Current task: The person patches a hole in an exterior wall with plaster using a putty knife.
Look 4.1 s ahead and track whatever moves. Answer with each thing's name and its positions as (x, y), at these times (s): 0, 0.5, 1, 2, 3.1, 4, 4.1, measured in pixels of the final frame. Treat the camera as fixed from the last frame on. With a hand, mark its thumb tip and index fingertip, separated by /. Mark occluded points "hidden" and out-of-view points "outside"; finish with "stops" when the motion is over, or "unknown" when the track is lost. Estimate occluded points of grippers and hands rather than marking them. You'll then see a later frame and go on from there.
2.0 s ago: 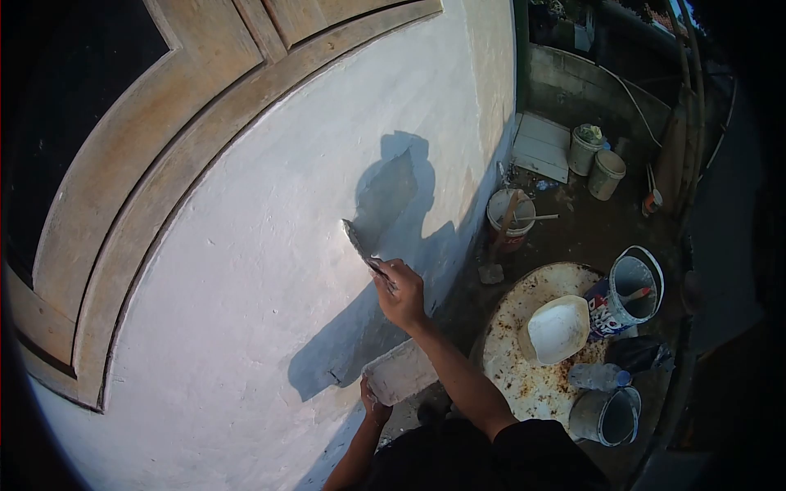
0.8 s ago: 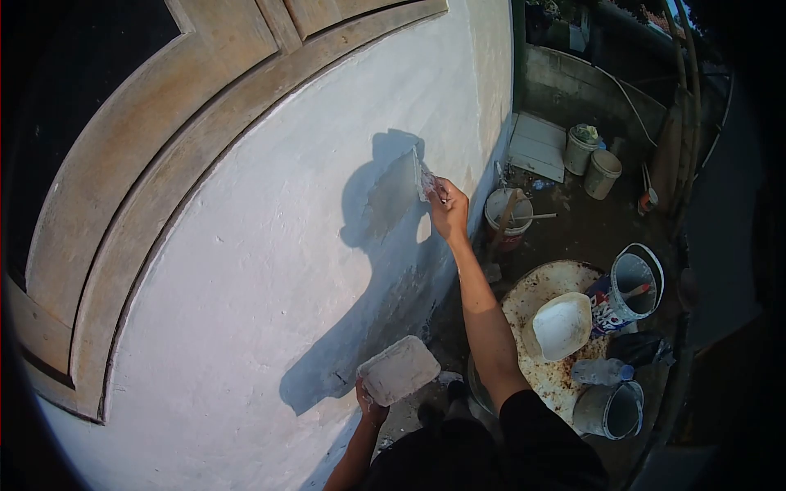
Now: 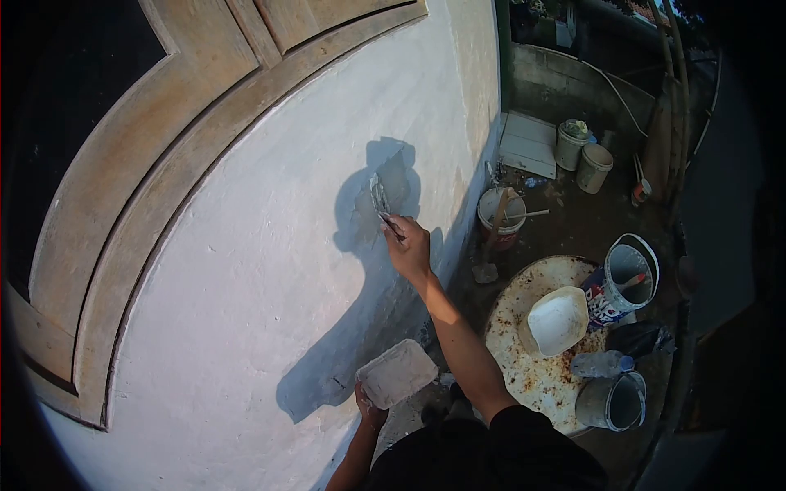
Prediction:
putty knife with red handle: (382, 204) (431, 177) (416, 186) (362, 247) (439, 174) (368, 226) (357, 248)
right hand: (386, 229)/(386, 216) (442, 188)/(440, 176) (427, 195)/(425, 184) (376, 271)/(374, 255) (444, 185)/(443, 174) (381, 252)/(380, 237) (371, 273)/(368, 256)

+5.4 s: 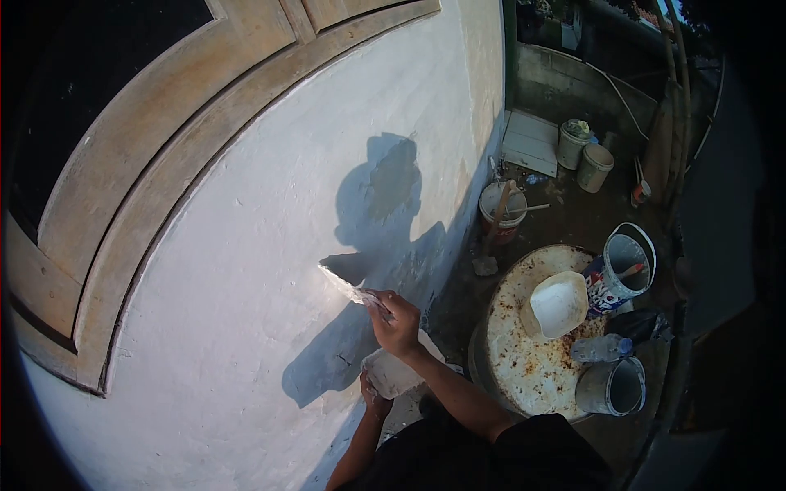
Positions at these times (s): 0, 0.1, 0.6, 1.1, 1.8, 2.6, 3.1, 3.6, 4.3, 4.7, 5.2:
putty knife with red handle: (350, 288) (391, 253) (428, 167) (383, 219) (414, 193) (412, 163) (377, 298) (448, 394) (478, 428) (472, 444) (428, 390)
rectangular plastic plaster tray: (400, 366) (400, 364) (392, 371) (401, 362) (397, 363) (400, 365) (401, 369) (415, 393) (452, 429) (456, 436) (423, 432)
left hand: (364, 370)/(380, 359) (363, 372)/(379, 359) (355, 379)/(371, 366) (364, 368)/(379, 356) (360, 370)/(375, 359) (363, 373)/(378, 362) (365, 379)/(380, 366) (380, 399)/(398, 387) (418, 439)/(429, 429) (421, 447)/(433, 436) (383, 444)/(400, 429)
right hand: (369, 304)/(369, 289) (404, 267)/(405, 258) (436, 177)/(436, 170) (397, 242)/(394, 227) (419, 207)/(422, 199) (418, 176)/(418, 166) (394, 311)/(396, 304) (460, 389)/(461, 383) (491, 420)/(489, 413) (485, 436)/(482, 427) (447, 394)/(442, 376)

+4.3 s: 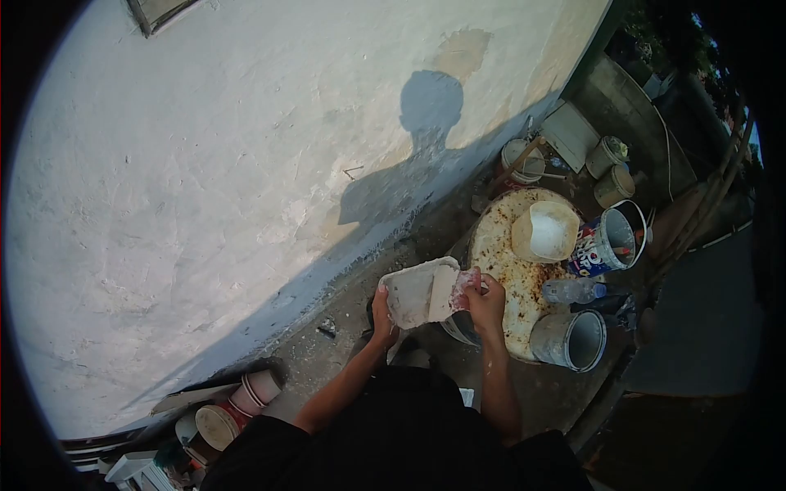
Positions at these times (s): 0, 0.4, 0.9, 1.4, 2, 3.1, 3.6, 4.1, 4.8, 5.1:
putty knife with red handle: (451, 292) (439, 307) (439, 195) (356, 83) (370, 72) (325, 126) (423, 145) (378, 125) (367, 121) (349, 148)
rectangular plastic plaster tray: (419, 292) (420, 302) (392, 279) (358, 271) (358, 274) (352, 283) (340, 300) (336, 296) (345, 287) (347, 286)
left hand: (383, 288)/(397, 284) (382, 299)/(398, 294) (349, 276)/(371, 269) (316, 271)/(334, 263) (317, 273)/(336, 266) (310, 286)/(329, 277) (299, 302)/(316, 292) (294, 296)/(312, 286) (302, 283)/(322, 276) (306, 282)/(325, 275)
right hand: (466, 286)/(467, 280) (456, 302)/(455, 293) (455, 205)/(456, 188) (348, 128)/(346, 110) (385, 98)/(378, 83) (342, 149)/(335, 135) (425, 158)/(428, 156) (377, 146)/(379, 135) (366, 144)/(368, 134) (361, 167)/(362, 155)

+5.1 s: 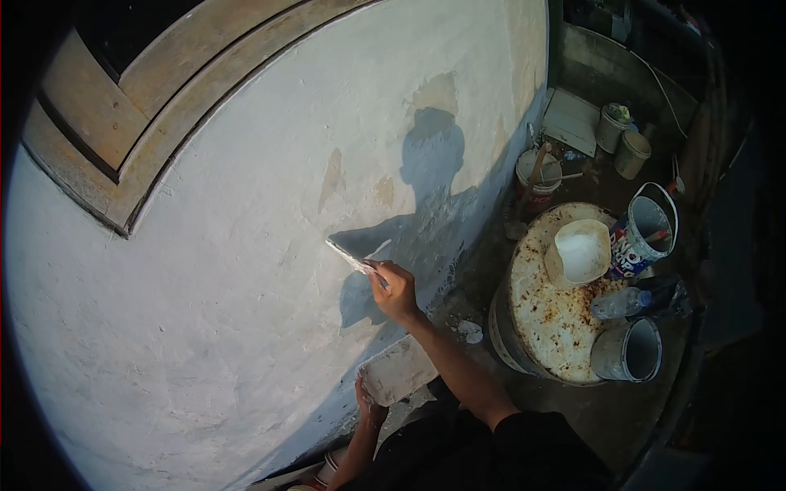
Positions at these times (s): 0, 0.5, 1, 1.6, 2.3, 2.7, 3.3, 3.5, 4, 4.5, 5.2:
putty knife with red handle: (355, 260) (387, 206) (432, 192) (367, 243) (416, 277) (498, 341) (476, 334) (469, 332) (447, 343) (434, 351) (443, 353)
rectangular plastic plaster tray: (398, 371) (395, 376) (399, 371) (400, 367) (416, 356) (454, 353) (452, 354) (452, 352) (454, 355) (454, 358) (449, 346)
left hand: (358, 377)/(375, 365) (354, 386)/(370, 372) (356, 381)/(372, 367) (357, 379)/(373, 364) (374, 369)/(390, 352) (411, 365)/(429, 352) (411, 368)/(426, 354) (411, 365)/(426, 353) (415, 359)/(430, 349) (414, 355)/(430, 346) (411, 350)/(423, 340)
right hand: (372, 274)/(369, 262) (388, 230)/(384, 219) (434, 204)/(435, 196) (385, 256)/(383, 246) (429, 280)/(428, 275) (501, 338)/(497, 330) (479, 333)/(476, 326) (472, 333)/(470, 327) (451, 345)/(443, 337) (441, 349)/(432, 343) (443, 346)/(440, 342)

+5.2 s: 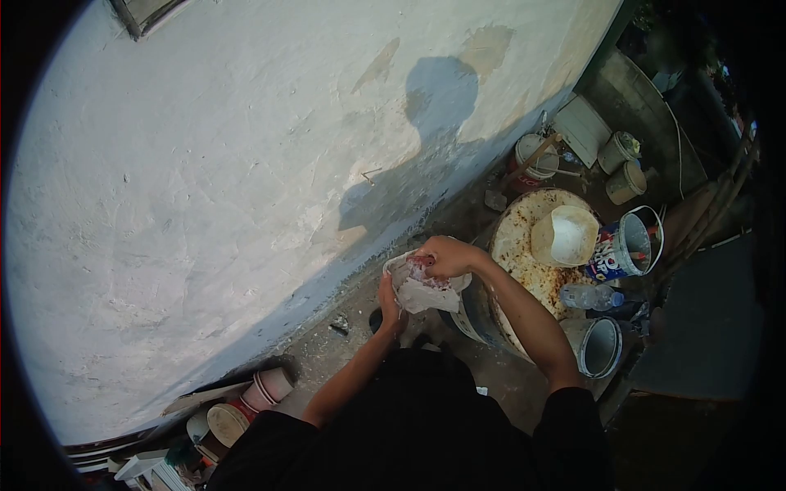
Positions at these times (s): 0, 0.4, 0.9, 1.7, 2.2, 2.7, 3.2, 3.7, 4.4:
putty knife with red handle: (426, 284) (425, 277) (434, 223) (439, 160) (466, 171) (461, 153) (443, 162) (441, 173) (434, 167)
rectangular plastic plaster tray: (425, 281) (417, 269) (398, 258) (395, 276) (400, 271) (398, 278) stops
left hand: (386, 275)/(400, 268) (379, 267)/(396, 261) (355, 252)/(375, 246) (362, 269)/(376, 266) (368, 263)/(382, 261) (365, 270)/(380, 267) stops
right hand: (429, 276)/(426, 270) (426, 268)/(423, 266) (446, 219)/(444, 213) (436, 167)/(440, 160) (466, 177)/(468, 175) (461, 162)/(464, 156) (440, 172)/(444, 163) (443, 185)/(447, 178) (434, 183)/(437, 172)

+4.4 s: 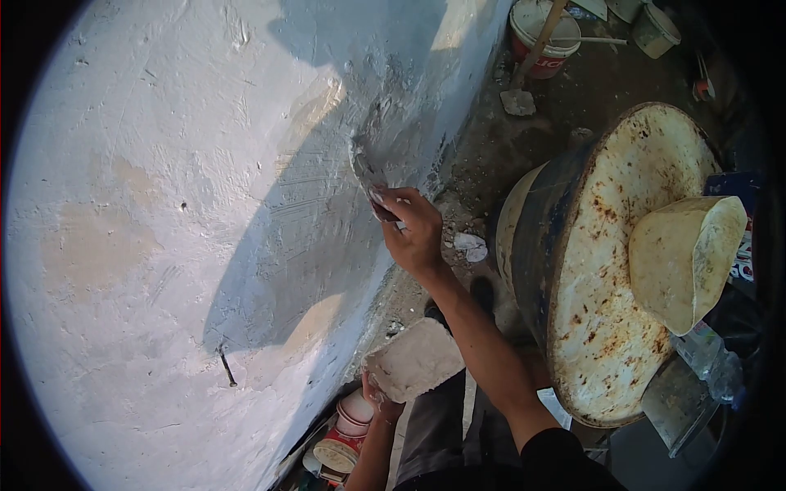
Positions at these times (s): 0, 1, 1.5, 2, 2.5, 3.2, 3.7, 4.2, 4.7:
putty knife with red handle: (367, 179) (460, 343) (452, 347) (433, 359) (414, 338) (425, 297) (387, 136) (383, 191) (420, 110)
rectangular plastic plaster tray: (415, 360) (414, 325) (415, 325) (422, 317) (424, 313) (412, 312) (399, 324) (403, 329) (403, 334)
left hand: (363, 369)/(383, 351) (364, 347)/(375, 320) (364, 340)/(378, 315) (371, 337)/(387, 314) (376, 335)/(390, 310) (363, 332)/(383, 310) (363, 347)/(362, 324) (348, 345)/(368, 325) (349, 352)/(369, 333)
right hand: (386, 212)/(377, 191) (471, 328)/(479, 324) (458, 331)/(464, 324) (437, 343)/(447, 336) (419, 329)/(417, 316) (443, 290)/(441, 271) (380, 151)/(387, 138) (394, 210)/(396, 195) (427, 130)/(429, 119)

